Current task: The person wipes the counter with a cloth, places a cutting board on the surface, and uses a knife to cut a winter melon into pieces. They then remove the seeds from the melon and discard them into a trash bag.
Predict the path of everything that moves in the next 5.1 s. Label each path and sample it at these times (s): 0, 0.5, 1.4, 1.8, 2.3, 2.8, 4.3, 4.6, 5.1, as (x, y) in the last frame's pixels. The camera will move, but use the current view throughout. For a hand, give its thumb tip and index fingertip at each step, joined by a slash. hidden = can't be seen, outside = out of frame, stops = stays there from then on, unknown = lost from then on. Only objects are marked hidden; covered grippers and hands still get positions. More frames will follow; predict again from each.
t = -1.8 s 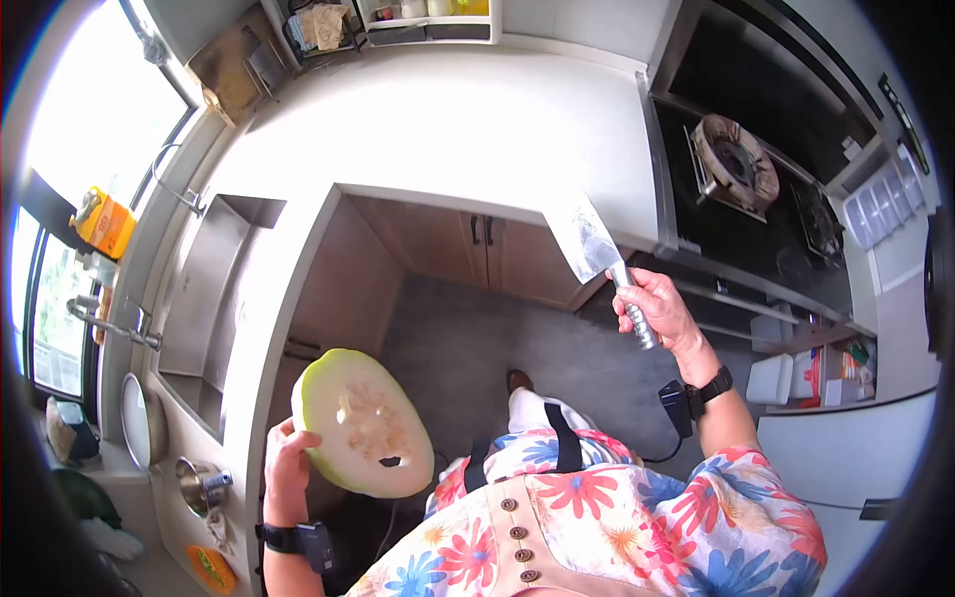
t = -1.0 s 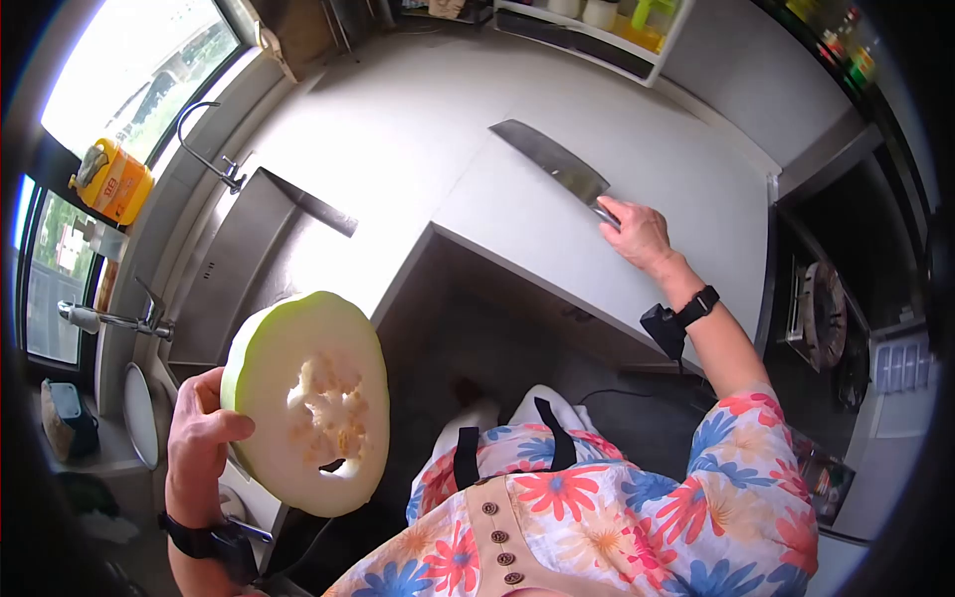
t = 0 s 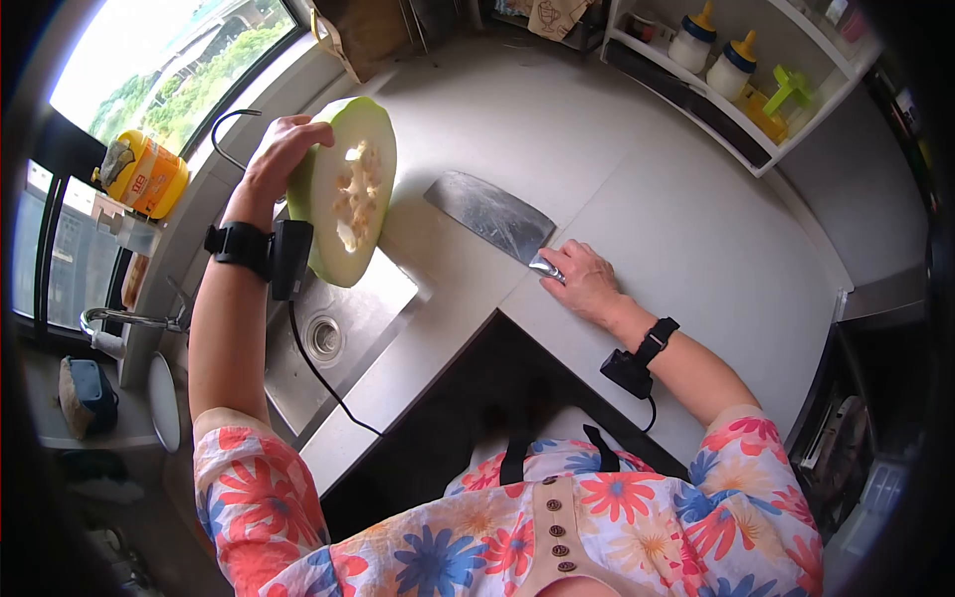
large round winter melon slice: (348, 191) (441, 198) (446, 220) stops
steel cleaver: (503, 222) (534, 237) (534, 245) stops
white wiping cloth: (231, 530) (231, 530) (231, 530) (231, 530) (208, 528) (185, 525) (695, 359) (656, 370) (320, 441)
left hand: (329, 136)/(326, 140) (523, 203)/(506, 184) (422, 371)/(401, 341) (218, 549)/(205, 544) (240, 514)/(222, 507) (189, 537)/(188, 531) (683, 387)/(693, 365) (635, 402)/(648, 384) (314, 461)/(305, 446)
right hand: (547, 282)/(544, 257) (545, 280)/(543, 256) (574, 303)/(567, 279) (435, 440)/(419, 426) (401, 508)/(391, 495) (509, 511)/(509, 496) (717, 487)/(720, 476) (707, 475)/(710, 464) (676, 432)/(675, 420)

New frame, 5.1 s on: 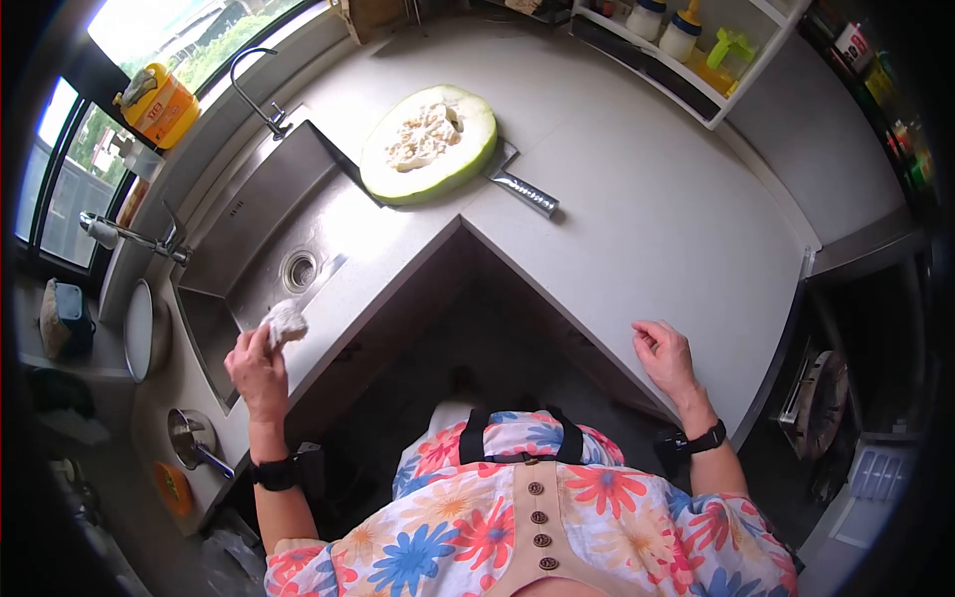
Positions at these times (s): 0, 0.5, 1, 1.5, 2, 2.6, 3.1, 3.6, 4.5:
white wiping cloth: (284, 322) (251, 382) (243, 383) stops
wooden cutting board: (380, 15) (380, 15) (380, 15) (380, 15) outside outside outside outside (555, 290)
left hand: (275, 346)/(268, 327) (250, 401)/(247, 387) (175, 244)/(164, 214) outside outside outside outside outside (362, 262)/(384, 241)
right hand: (638, 338)/(637, 327) (547, 209)/(543, 195) outside (384, 20)/(387, 27) (386, 24)/(383, 40) (373, 9)/(367, 32) (348, 16)/(339, 44) (286, 21)/(281, 58) (666, 340)/(640, 323)

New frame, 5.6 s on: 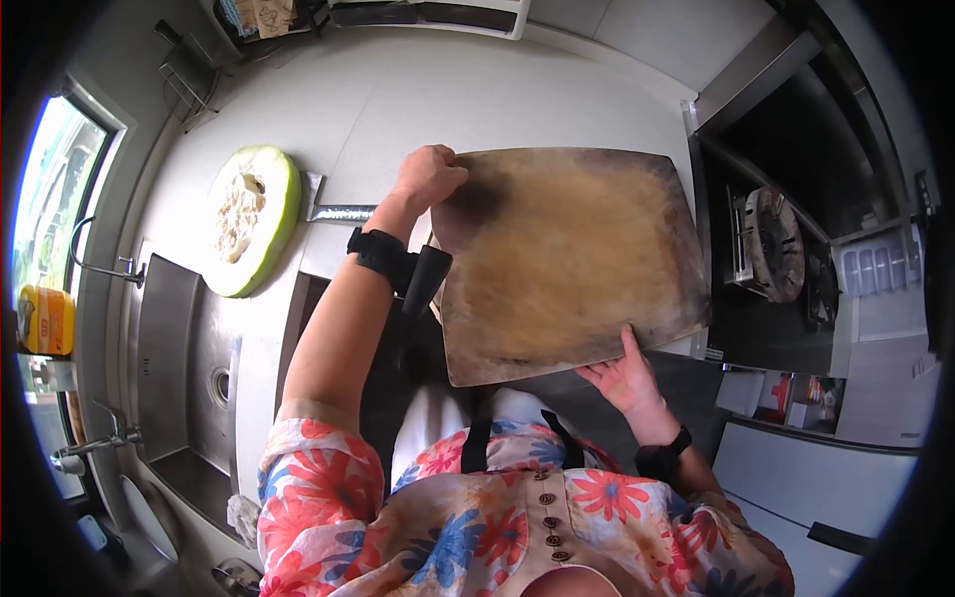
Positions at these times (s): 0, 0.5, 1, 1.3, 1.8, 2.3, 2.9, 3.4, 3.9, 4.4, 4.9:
large round winter melon slice: (249, 219) (249, 219) (249, 219) (249, 219) (246, 215) (240, 186) (468, 202) stops
steel cleaver: (316, 204) (316, 204) (316, 204) (316, 204) (311, 191) (325, 162) (604, 271) (657, 273) (640, 267) (644, 266) (649, 269)
wooden cutting board: (567, 261) (548, 234) (525, 220) stops
left hand: (459, 172)/(450, 158) (250, 272)/(249, 259) (214, 285)/(222, 284) (204, 278)/(214, 278) (200, 260)/(210, 254) (203, 233)/(212, 223) (394, 238)/(408, 227) (351, 265)/(346, 255) (219, 259)/(219, 250) (253, 224)/(254, 221) (246, 220)/(250, 219)
right hand: (628, 324)/(598, 325) (601, 315)/(565, 326) (523, 301)/(497, 327) (355, 220)/(358, 211) (327, 204)/(307, 190) (374, 182)/(347, 164) (671, 325)/(654, 296) (714, 361)/(711, 336) (685, 353)/(683, 328) (678, 356)/(676, 330) (677, 355)/(669, 331)

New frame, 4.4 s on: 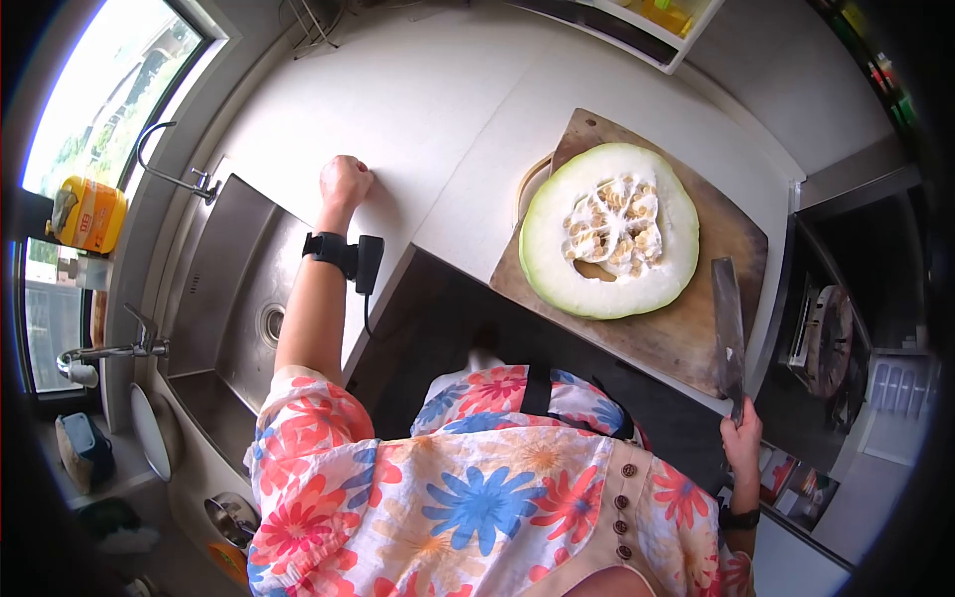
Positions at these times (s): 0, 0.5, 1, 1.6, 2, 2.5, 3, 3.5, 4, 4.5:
steel cleaver: (728, 331) (731, 335) (733, 334) (733, 336) (735, 334) (731, 338) (734, 333) (728, 351) (747, 348) (725, 321)
left hand: (364, 176)/(365, 173) (357, 169)/(360, 169) (346, 169)/(348, 163) (349, 164)/(346, 166) (378, 228)/(375, 219) (388, 396)/(390, 385) outside/(283, 594) outside (307, 495)/(298, 483) (589, 352)/(598, 335)
right hand: (730, 421)/(735, 397) (729, 420)/(729, 396) (728, 419)/(726, 400) (726, 420)/(725, 408) (729, 418)/(730, 410) (728, 410)/(733, 410) (719, 380)/(722, 381) (722, 392)/(730, 398) (748, 394)/(746, 394) (753, 387)/(752, 385)

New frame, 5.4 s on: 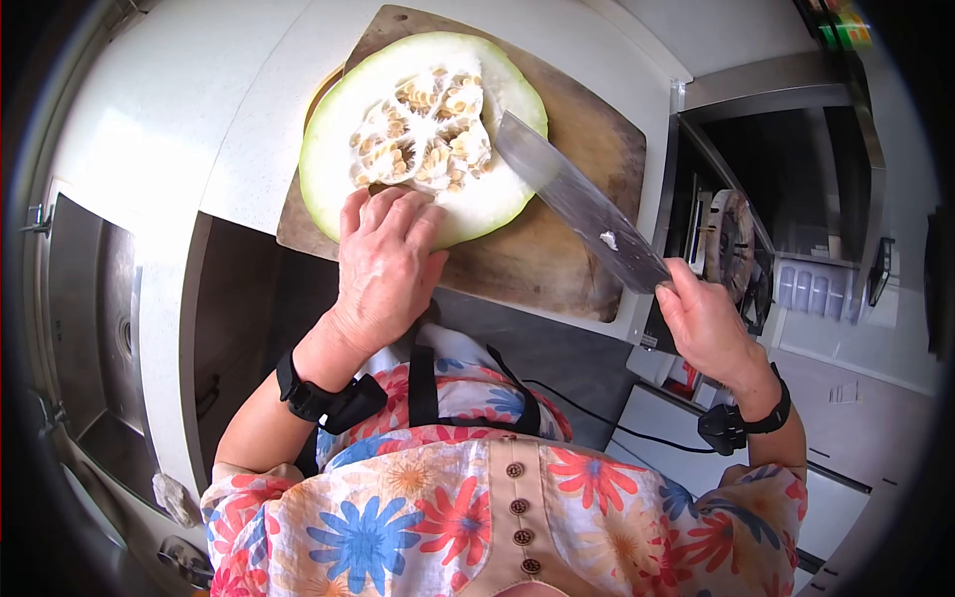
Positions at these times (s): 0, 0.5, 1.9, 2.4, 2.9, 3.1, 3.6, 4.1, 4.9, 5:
large round winter melon slice: (422, 139) (424, 138) (423, 138) (423, 137) (423, 134) (422, 134) (423, 136) (448, 138) (480, 111) (480, 111)
steel cleaver: (589, 213) (554, 211) (520, 271) (515, 279) (517, 276) (517, 276) (501, 272) (537, 297) (607, 301) (605, 287)
small winter melon chunk: hidden hidden hidden hidden hidden hidden hidden (504, 198) (477, 172) (467, 152)
left hand: (432, 256)/(441, 210) (430, 255)/(443, 215) (409, 259)/(418, 220) (408, 259)/(418, 219) (410, 257)/(418, 218) (410, 257)/(418, 218) (409, 257)/(419, 219) (438, 250)/(451, 212) (492, 179)/(479, 128) (487, 153)/(470, 112)
right hand: (660, 292)/(660, 275) (601, 279)/(613, 274) (581, 368)/(593, 360) (581, 372)/(591, 362) (583, 371)/(592, 361) (585, 372)/(592, 363) (556, 349)/(566, 339) (610, 374)/(622, 373) (641, 365)/(647, 369) (637, 352)/(638, 358)

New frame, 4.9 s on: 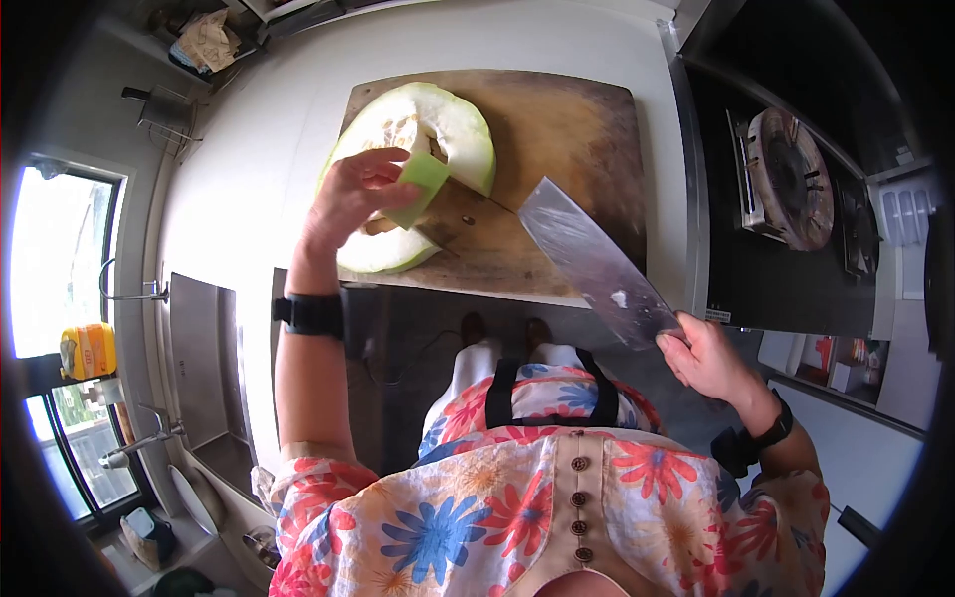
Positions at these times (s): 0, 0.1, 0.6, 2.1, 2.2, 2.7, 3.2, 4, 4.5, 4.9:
large round winter melon slice: (418, 137) (418, 137) (418, 137) (418, 137) (418, 137) (418, 137) (418, 137) (418, 137) (384, 179) (387, 172)
steel cleaver: (600, 272) (581, 255) (498, 204) (480, 216) (477, 215) (469, 213) (478, 171) (503, 152) (452, 88) (492, 81)
small winter melon chunk: (416, 188) (398, 177) (384, 173) (376, 192) (375, 189) (368, 189) (291, 177) (273, 205) stops
left hand: (413, 190)/(407, 156) (393, 174)/(393, 148) (371, 164)/(383, 143) (368, 205)/(361, 163) (369, 204)/(361, 163) (360, 194)/(352, 156) (272, 182)/(272, 154) (263, 193)/(259, 186) (406, 180)/(405, 142) (462, 196)/(451, 162)
right hand: (659, 340)/(672, 343) (641, 322)/(648, 330) (548, 253)/(545, 263) (548, 235)/(554, 243) (543, 231)/(550, 239) (535, 236)/(541, 245) (551, 221)/(550, 232) (575, 208)/(590, 227) (518, 81)/(557, 90) (572, 58)/(597, 44)

